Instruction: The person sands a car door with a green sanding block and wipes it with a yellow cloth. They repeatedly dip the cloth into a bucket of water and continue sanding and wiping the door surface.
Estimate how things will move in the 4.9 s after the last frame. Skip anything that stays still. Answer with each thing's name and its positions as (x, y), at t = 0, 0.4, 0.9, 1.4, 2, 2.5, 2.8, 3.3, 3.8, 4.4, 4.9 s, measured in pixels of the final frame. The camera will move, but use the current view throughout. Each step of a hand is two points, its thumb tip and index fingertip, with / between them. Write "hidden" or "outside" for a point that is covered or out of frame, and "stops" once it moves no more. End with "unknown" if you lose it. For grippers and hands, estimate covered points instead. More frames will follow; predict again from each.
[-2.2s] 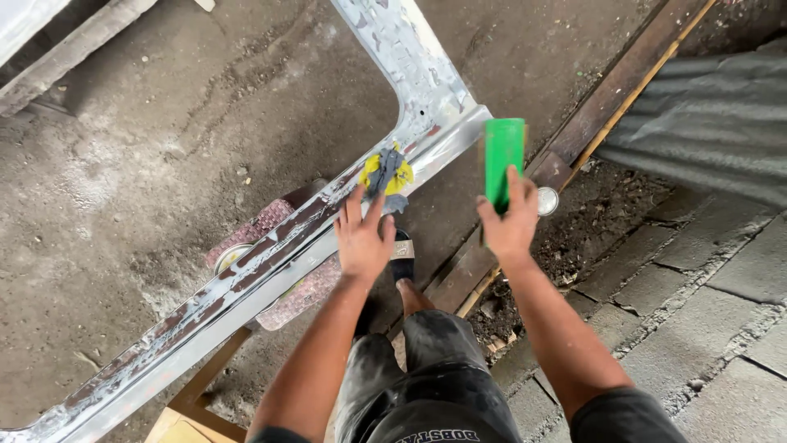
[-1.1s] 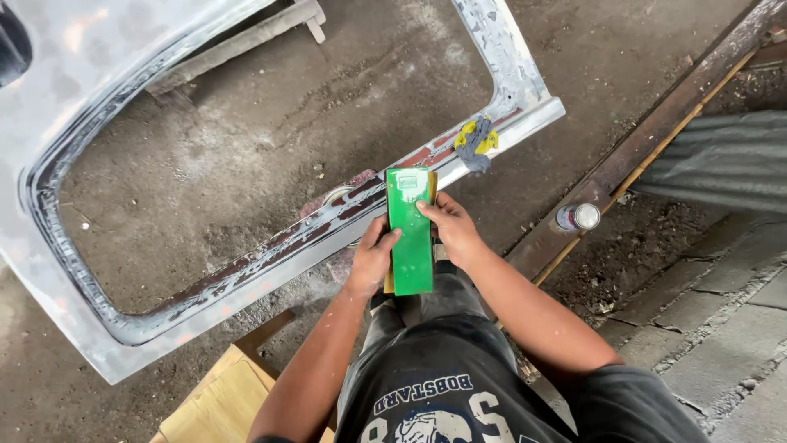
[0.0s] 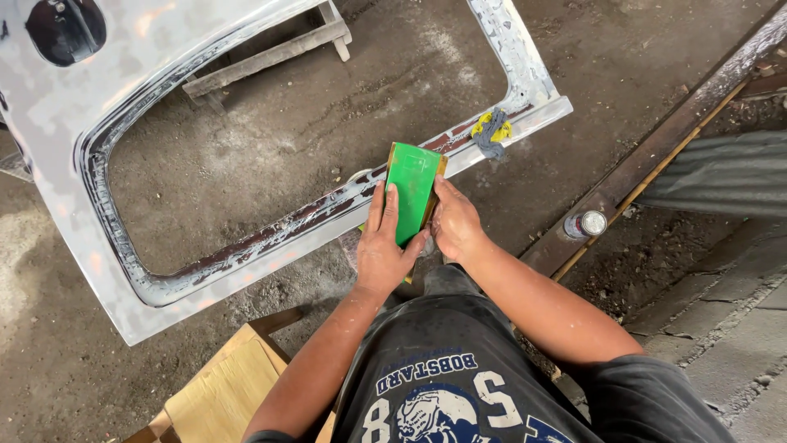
green sanding block with sandpaper: (409, 204) (415, 205) (414, 208) (413, 207) (408, 216) (406, 236) (406, 236) (407, 233) (376, 229) (376, 198) (366, 204)
yellow and gray cloth: (491, 132) (491, 132) (491, 132) (491, 132) (491, 132) (491, 132) (491, 132) (491, 132) (491, 132) (463, 51) (456, 46)
left hand: (427, 234)/(388, 184) (429, 239)/(398, 190) (433, 242)/(403, 195) (428, 242)/(397, 194) (417, 260)/(388, 196) (409, 279)/(400, 216) (421, 267)/(402, 214) (411, 246)/(395, 218) (384, 227)/(366, 219) (390, 201)/(365, 192) (378, 208)/(353, 199)
right hand: (441, 178)/(419, 176) (447, 176)/(419, 175) (430, 192)/(420, 175) (429, 192)/(421, 180) (441, 181)/(430, 177) (424, 201)/(431, 180) (422, 206)/(418, 192) (416, 206)/(414, 199) (422, 176)/(442, 138) (460, 152)/(457, 141) (428, 160)/(432, 136)

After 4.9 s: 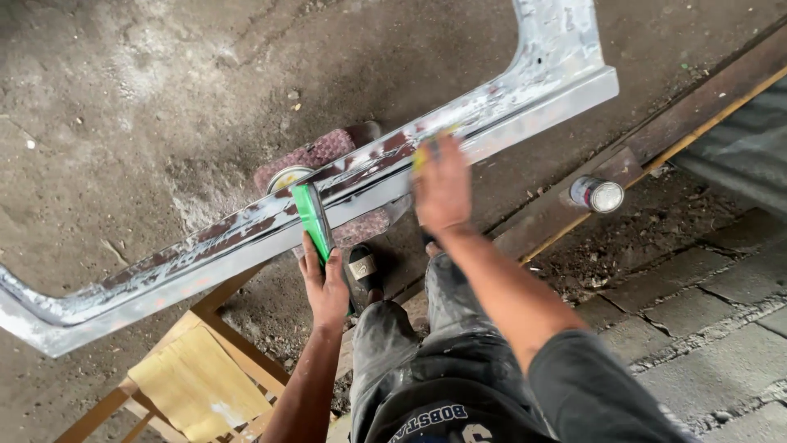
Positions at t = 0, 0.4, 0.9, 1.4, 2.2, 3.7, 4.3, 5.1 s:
green sanding block with sandpaper: (320, 240) (280, 236) (391, 202) (445, 179) (268, 225) (349, 199) (337, 196) (397, 190)
yellow and gray cloth: (430, 162) (401, 156) (524, 118) (529, 124) (526, 128) (411, 142) (484, 112) (477, 111)
left hand: (336, 249)/(304, 229) (306, 244)/(262, 230) (403, 220)/(396, 191) (441, 205)/(449, 172) (292, 234)/(266, 213) (368, 222)/(344, 191) (356, 214)/(334, 186) (405, 216)/(397, 182)
right hand: (418, 173)/(425, 139) (412, 172)/(394, 142) (518, 130)/(523, 96) (520, 137)/(524, 106) (518, 132)/(532, 104) (424, 155)/(424, 131) (490, 124)/(494, 97) (481, 124)/(484, 96)

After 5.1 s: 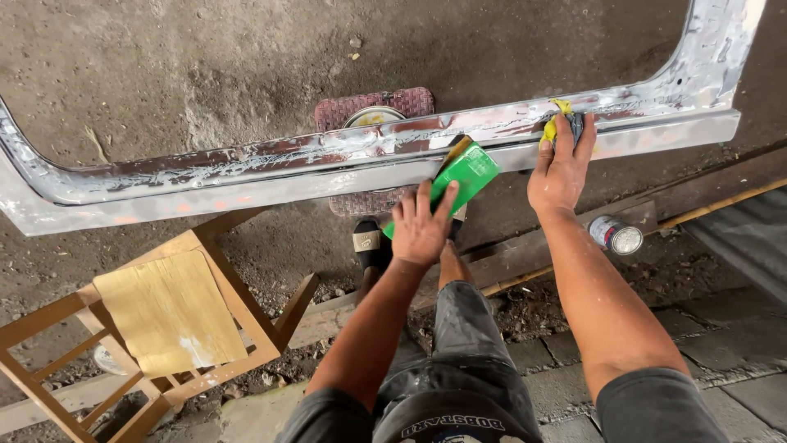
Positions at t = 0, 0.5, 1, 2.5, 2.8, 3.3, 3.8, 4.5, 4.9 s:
green sanding block with sandpaper: (443, 188) (393, 187) (296, 190) (430, 182) (279, 176) (288, 192) (279, 208) (425, 190) (609, 204)
yellow and gray cloth: (562, 126) (564, 125) (572, 134) (508, 153) (504, 154) (571, 176) (362, 175) (661, 185) (701, 174)
left hand: (443, 217)/(447, 180) (414, 214)/(394, 177) (324, 202)/(284, 181) (428, 209)/(432, 173) (304, 187)/(264, 171) (311, 209)/(280, 184) (309, 228)/(270, 202) (441, 215)/(433, 183) (582, 215)/(622, 197)
right hand: (546, 142)/(558, 114) (548, 141)/(560, 116) (552, 150)/(568, 122) (494, 171)/(506, 141) (478, 166)/(506, 141) (556, 185)/(586, 164) (361, 203)/(349, 171) (645, 197)/(675, 171) (683, 192)/(719, 163)

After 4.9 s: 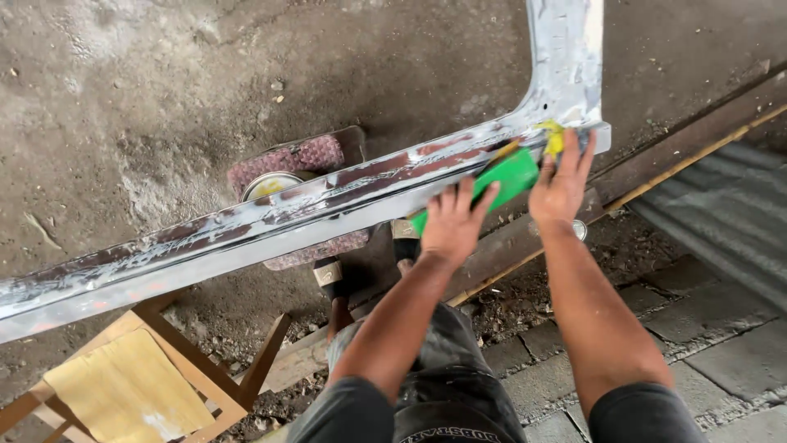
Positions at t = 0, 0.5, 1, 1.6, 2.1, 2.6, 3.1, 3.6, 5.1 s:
green sanding block with sandpaper: (477, 192) (250, 288) (210, 326) (60, 362) (20, 348) outside outside outside outside
yellow and gray cloth: (559, 139) (491, 192) (276, 279) (42, 330) (114, 297) outside (28, 294) outside outside
left hand: (458, 209)/(485, 183) (273, 309)/(240, 282) (208, 337)/(208, 303) (31, 368)/(65, 325) outside/(23, 316) outside outside outside outside
right hand: (550, 159)/(571, 125) (475, 213)/(484, 176) (282, 287)/(267, 259) (64, 338)/(14, 302) (129, 303)/(103, 274) outside (44, 291)/(20, 281) outside outside

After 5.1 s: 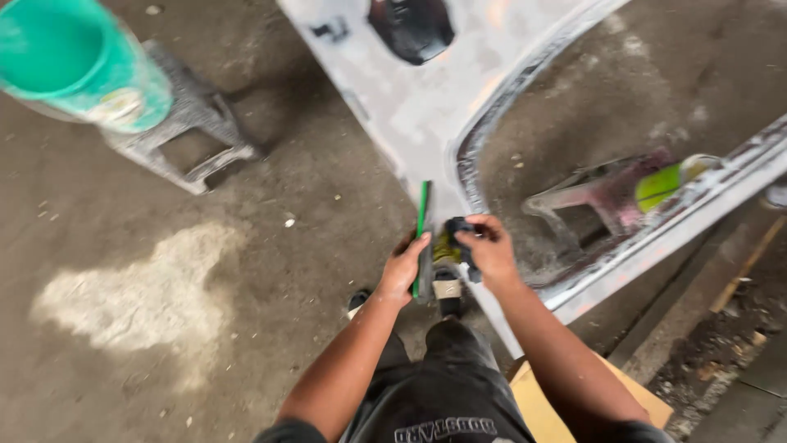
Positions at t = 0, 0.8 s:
green sanding block with sandpaper: (423, 240) (331, 122)
yellow and gray cloth: (457, 242) (393, 65)
left hand: (426, 235)/(430, 230) (334, 114)/(333, 108)
right hand: (459, 237)/(468, 222) (418, 75)/(433, 50)

